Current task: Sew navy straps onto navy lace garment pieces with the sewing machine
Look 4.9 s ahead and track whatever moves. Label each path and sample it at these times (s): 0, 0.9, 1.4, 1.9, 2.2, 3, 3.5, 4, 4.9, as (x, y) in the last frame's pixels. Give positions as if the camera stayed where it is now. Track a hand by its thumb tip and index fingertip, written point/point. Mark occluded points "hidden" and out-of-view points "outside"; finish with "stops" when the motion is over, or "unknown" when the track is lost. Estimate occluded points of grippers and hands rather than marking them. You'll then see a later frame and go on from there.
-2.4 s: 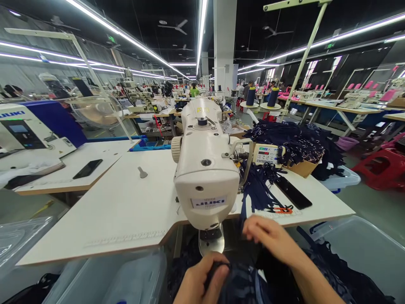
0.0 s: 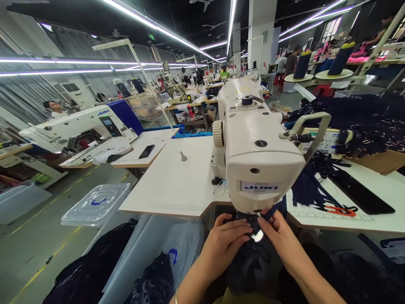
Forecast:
navy lace bra: (248, 266) (255, 267) (259, 262) (264, 260) (266, 257) (266, 258) (265, 261) (268, 260) (263, 243)
left hand: (248, 235)/(254, 231) (253, 242)/(259, 234) (260, 244)/(260, 228) (258, 237)/(258, 220) (258, 236)/(257, 220) (259, 238)/(255, 219) (264, 248)/(256, 223) (266, 245)/(257, 220) (261, 236)/(255, 220)
right hand: (257, 217)/(260, 214) (259, 217)/(260, 215) (257, 205)/(252, 198) (255, 202)/(248, 195) (252, 200)/(246, 199) (246, 200)/(244, 195) (251, 203)/(247, 202) (253, 202)/(249, 198) (263, 205)/(258, 205)

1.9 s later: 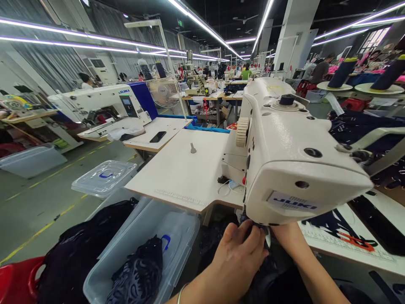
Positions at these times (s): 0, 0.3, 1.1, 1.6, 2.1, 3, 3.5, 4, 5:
navy lace bra: (266, 274) (268, 271) (269, 273) (266, 275) (270, 275) (268, 256) (267, 264) (273, 281) (270, 269)
left hand: (264, 249)/(266, 231) (263, 247)/(266, 230) (265, 250)/(262, 229) (269, 262)/(263, 233) (270, 259)/(264, 231) (269, 249)/(262, 230) (264, 248)/(267, 233) unknown
right hand: (263, 210)/(256, 202) (260, 208)/(253, 205) (254, 206)/(252, 200) (259, 210)/(255, 209) (261, 210)/(257, 205) (273, 216)/(266, 214) (268, 253)/(266, 259) (284, 277)/(273, 270) (269, 223)/(270, 220)

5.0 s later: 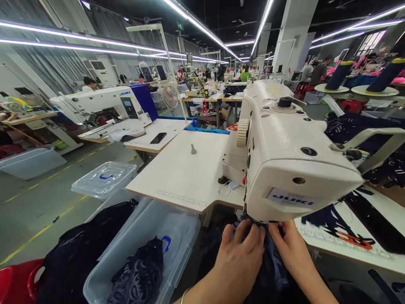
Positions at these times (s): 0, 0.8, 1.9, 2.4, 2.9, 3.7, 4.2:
navy lace bra: (271, 266) (280, 254) (228, 240) (227, 236) (223, 231) (222, 233) (219, 235)
left hand: (261, 246)/(265, 230) (264, 248)/(263, 228) (203, 225)/(212, 206) (247, 247)/(257, 235) (251, 246)/(260, 235) (251, 246)/(260, 234) (248, 246)/(257, 233)
right hand: (269, 221)/(270, 219) (296, 234)/(296, 241) (269, 232)/(269, 229) (273, 231)/(271, 228) (268, 226)/(259, 222) (266, 224)/(261, 231) (266, 225)/(260, 229)

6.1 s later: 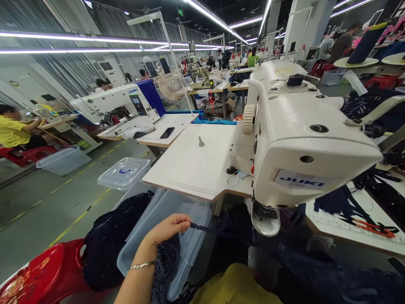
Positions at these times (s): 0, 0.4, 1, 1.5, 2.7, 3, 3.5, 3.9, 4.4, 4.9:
navy lace bra: (297, 263) (290, 266) (275, 271) (280, 275) (307, 279) (298, 274) (282, 260) (262, 242) (260, 240) (262, 235)
navy strap: (204, 228) (209, 194) (272, 233) (274, 237) (290, 259) (291, 249) (300, 248) (327, 281) (313, 265) (278, 212)
left hand: (192, 223)/(190, 228) (214, 197)/(213, 196) (265, 239)/(271, 245) (268, 248)/(274, 245) (300, 269)/(297, 264) (291, 260)/(288, 260) (285, 263)/(289, 258) (286, 269)/(290, 259) (285, 263)/(286, 259) (261, 226)/(266, 221)

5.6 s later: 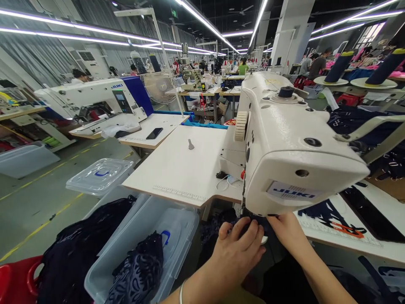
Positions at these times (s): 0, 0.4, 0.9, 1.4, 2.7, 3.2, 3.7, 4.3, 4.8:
navy lace bra: (231, 226) (226, 227) (226, 225) (225, 225) (278, 277) (212, 222) (217, 232) (206, 233) (206, 233)
navy lace bra: hidden hidden hidden hidden hidden outside outside (326, 288) (269, 286)
left hand: (263, 246)/(264, 230) (265, 243)/(262, 224) (264, 243)/(262, 223) (263, 242)/(260, 221) (259, 250)/(258, 246) (214, 226)/(214, 225) (219, 243)/(220, 239) unknown
right hand: (265, 209)/(261, 213) (264, 204)/(257, 200) stops

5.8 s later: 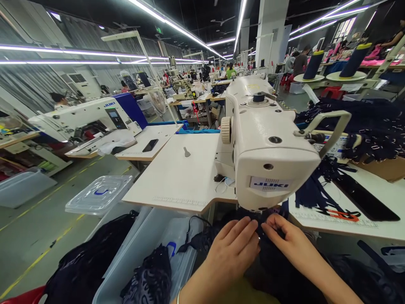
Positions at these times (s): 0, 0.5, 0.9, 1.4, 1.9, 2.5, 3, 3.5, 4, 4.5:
navy lace bra: (269, 258) (266, 253) (267, 252) (266, 248) (266, 249) (265, 248) (264, 249) (261, 251) (262, 254) (268, 247)
left hand: (254, 247)/(261, 239) (252, 243)/(258, 227) (249, 243)/(256, 225) (249, 241)/(255, 223) (250, 240)/(255, 222) (251, 241)/(255, 221) (251, 242)/(255, 222) (250, 239)/(252, 221) (250, 239)/(251, 221) (250, 237)/(250, 230)
right hand: (263, 223)/(269, 232) (268, 218)/(266, 215) (263, 215)/(257, 217) (262, 215)/(255, 215) (263, 214)/(260, 222) (263, 215)/(260, 224) (263, 215)/(259, 222) (262, 215)/(256, 217) (266, 216)/(264, 210) (287, 240)/(286, 241)

